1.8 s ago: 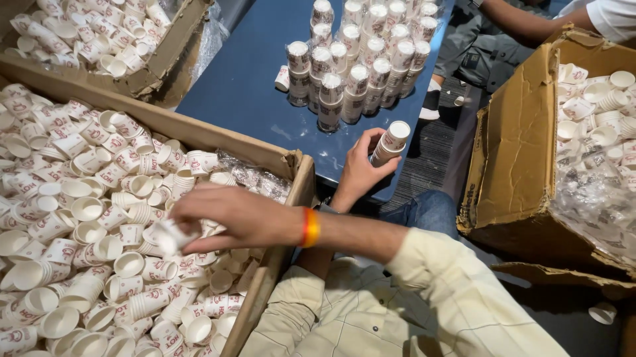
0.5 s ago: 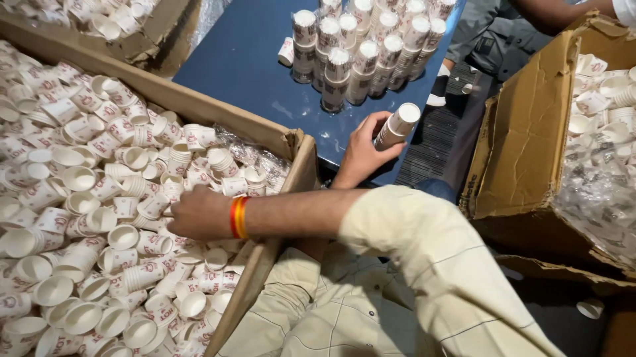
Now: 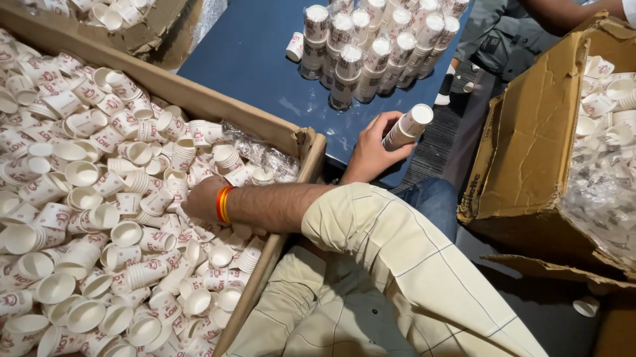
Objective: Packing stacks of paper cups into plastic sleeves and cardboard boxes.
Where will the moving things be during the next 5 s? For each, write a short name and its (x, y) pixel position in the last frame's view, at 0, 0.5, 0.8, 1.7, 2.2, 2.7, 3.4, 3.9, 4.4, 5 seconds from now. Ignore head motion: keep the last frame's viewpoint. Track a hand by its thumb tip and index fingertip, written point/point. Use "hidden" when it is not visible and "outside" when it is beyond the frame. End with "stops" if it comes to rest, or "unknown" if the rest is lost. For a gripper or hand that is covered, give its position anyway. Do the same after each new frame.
clear plastic sleeve: (260, 153) (260, 153) (260, 153) (260, 153) (260, 153) (260, 153) (226, 160) (219, 150) (361, 155) (408, 196)
white printed paper cup: hidden (161, 203) (156, 209) (176, 195) (412, 121) (412, 120) (410, 120) (407, 119) (414, 118) (414, 118)
left hand: (413, 147)/(402, 117) (418, 149)/(406, 119) (418, 150)/(407, 119) (417, 149)/(404, 119) (410, 153)/(399, 120) (409, 151)/(396, 120) (403, 150)/(391, 118) (403, 151)/(390, 119) (390, 159)/(390, 113) (411, 226)/(402, 216)
right hand: (216, 217)/(203, 208) (192, 214)/(190, 212) (181, 225)/(167, 217) (201, 207)/(173, 169) (402, 130)/(428, 109) (384, 155)/(423, 130) (231, 148)/(218, 143) (249, 157)/(239, 142) (375, 186)/(364, 157) (429, 233)/(418, 216)

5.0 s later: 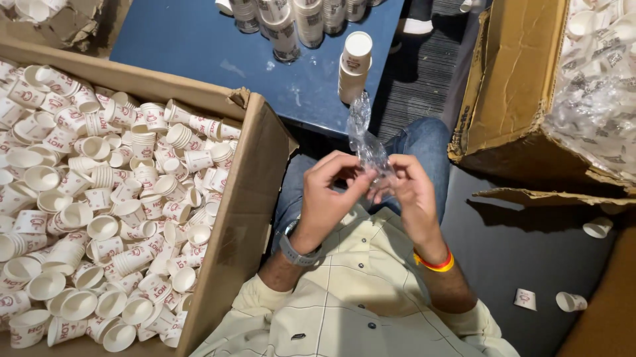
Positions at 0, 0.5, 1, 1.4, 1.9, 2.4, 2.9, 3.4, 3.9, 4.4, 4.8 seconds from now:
tall stack of paper cups: (354, 68) (354, 68) (354, 68) (354, 68) (354, 68) (354, 68) (354, 68) (354, 68) (354, 68) (310, 81) (346, 98)
clear plastic sleeve: (366, 144) (378, 169) (393, 228) (383, 198) (343, 156) (326, 201) (308, 145) outside (356, 51) (301, 67) (343, 90)
white printed paper cup: (357, 52) (357, 52) (357, 52) (357, 52) (357, 52) (357, 52) (357, 52) (357, 52) (357, 52) (287, 48) (324, 59)
left hand: (373, 175)/(364, 166) (374, 179)/(355, 183) (368, 319)/(376, 312) (399, 258)/(351, 184) (350, 168)/(337, 131) (339, 177)/(355, 135) (336, 99)/(360, 95) (331, 25)/(321, 3) (327, 78)/(327, 54) (327, 71)/(323, 62) (372, 115)/(375, 100)
right hand: (395, 180)/(386, 162) (407, 179)/(414, 182) (437, 311)/(435, 303) (414, 206)/(418, 230) (377, 149)/(376, 160) (364, 168)/(367, 151) (378, 95)/(369, 97) (379, 17)/(373, 20) (362, 73)/(362, 72) (364, 124)/(369, 102) (379, 128)/(410, 108)

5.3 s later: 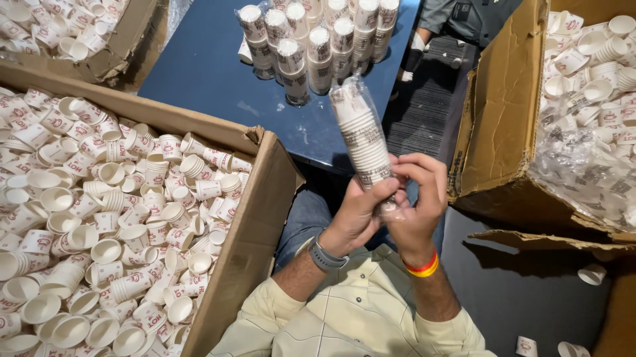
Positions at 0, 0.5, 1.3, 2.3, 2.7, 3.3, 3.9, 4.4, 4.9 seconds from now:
tall stack of paper cups: (363, 139) (335, 129) (356, 131) (361, 103) (361, 58) (361, 61) (361, 61) (384, 63) (410, 6)
clear plastic sleeve: (362, 136) (333, 124) (357, 127) (363, 101) (363, 55) (362, 59) (362, 59) (385, 61) (411, 5)
white printed paper cup: (349, 102) (318, 92) (347, 98) (363, 93) (364, 43) (366, 41) (366, 41) (389, 48) hidden
left hand: (391, 179)/(393, 161) (361, 168)/(370, 152) (370, 167)/(386, 160) (363, 166)/(330, 124) (363, 162)/(333, 131) (362, 165)/(333, 132) (361, 167)/(333, 131) (330, 120)/(320, 123) (332, 119)/(323, 122)
right hand: (381, 185)/(397, 167) (358, 199)/(364, 191) (367, 197)/(373, 181) (349, 120)/(371, 96) (348, 77)/(373, 52) (349, 112)/(382, 81) (344, 95)/(380, 66) (369, 84)/(391, 72) (397, 39)/(409, 15)

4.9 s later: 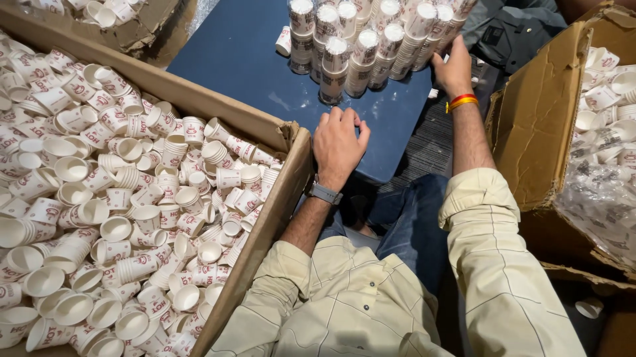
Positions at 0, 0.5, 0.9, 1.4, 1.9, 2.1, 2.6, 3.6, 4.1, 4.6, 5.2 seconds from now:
tall stack of paper cups: (450, 24) (427, 32) (423, 39) hidden hidden hidden hidden hidden hidden hidden hidden
clear plastic sleeve: (451, 23) (428, 31) (424, 38) hidden hidden hidden hidden hidden hidden hidden hidden
short stack of paper cups: hidden hidden hidden hidden hidden hidden (170, 220) (372, 162) (369, 165) (349, 165) (321, 159)
left hand: (363, 123)/(353, 125) (362, 124)/(350, 118) (360, 126)/(337, 102) (357, 127)/(347, 135) (355, 128)/(348, 139) (354, 125)/(348, 135) (354, 124)/(347, 135) (350, 163)/(369, 158) (354, 170)/(351, 153) (354, 174)/(353, 145) (340, 166)/(325, 143)
right hand: (430, 53)/(445, 32) (428, 52)/(427, 38) (425, 62)/(425, 36) (378, 124)/(385, 119) (189, 226)/(138, 199) (191, 218)/(161, 201) (204, 230)/(187, 229) (357, 173)/(373, 142) (366, 178)/(388, 144) (375, 183)/(378, 168) (370, 145)/(374, 136)

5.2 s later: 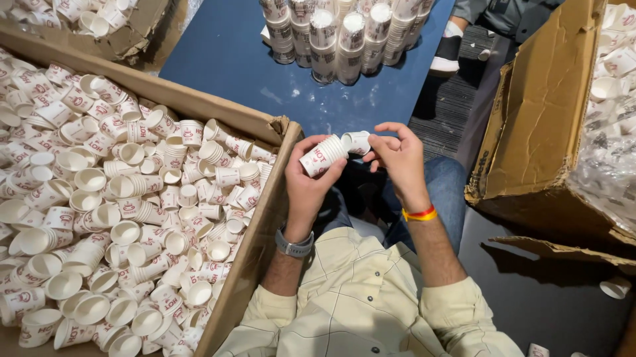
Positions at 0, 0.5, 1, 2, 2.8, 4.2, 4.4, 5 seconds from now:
short stack of paper cups: (324, 156) (346, 155) (344, 147) (336, 153) (336, 155) (355, 127) stops
left hand: (343, 162)/(326, 139) (357, 166)/(341, 138) (353, 164)/(338, 136) (322, 165)/(328, 144) (323, 165)/(332, 148) (323, 167)/(333, 155) (320, 164)/(335, 150) (257, 301)/(344, 293)
right hand: (375, 137)/(378, 127) (346, 176)/(356, 141) (353, 146)/(366, 115) (345, 137)/(352, 123) (345, 137)/(354, 118) (347, 135)/(358, 117) (345, 145)/(360, 118) (321, 135)/(338, 112)

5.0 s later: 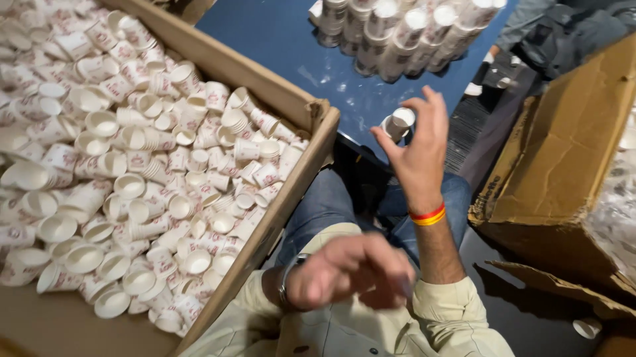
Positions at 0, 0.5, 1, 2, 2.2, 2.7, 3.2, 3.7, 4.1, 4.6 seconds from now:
small bunch of paper cups: hidden (186, 88) (183, 114) (399, 176) (401, 172) (394, 154) (384, 155) (440, 154) (396, 131) (402, 117)
left hand: (311, 283)/(395, 292) (236, 329)/(331, 313) (244, 347)/(346, 348) (379, 174)/(385, 163) (382, 176)/(382, 160) (370, 160)/(369, 146) (367, 159)/(361, 152) (407, 162)/(399, 157) (386, 135)/(378, 127) (390, 123)/(381, 116)
right hand: (375, 125)/(404, 105) (205, 116)/(191, 92) (196, 124)/(178, 103) (399, 195)/(415, 167) (393, 189)/(418, 157) (385, 167)/(415, 144) (421, 126)/(444, 110) (442, 159)/(459, 133) (425, 110)/(454, 93) (419, 108)/(438, 91)

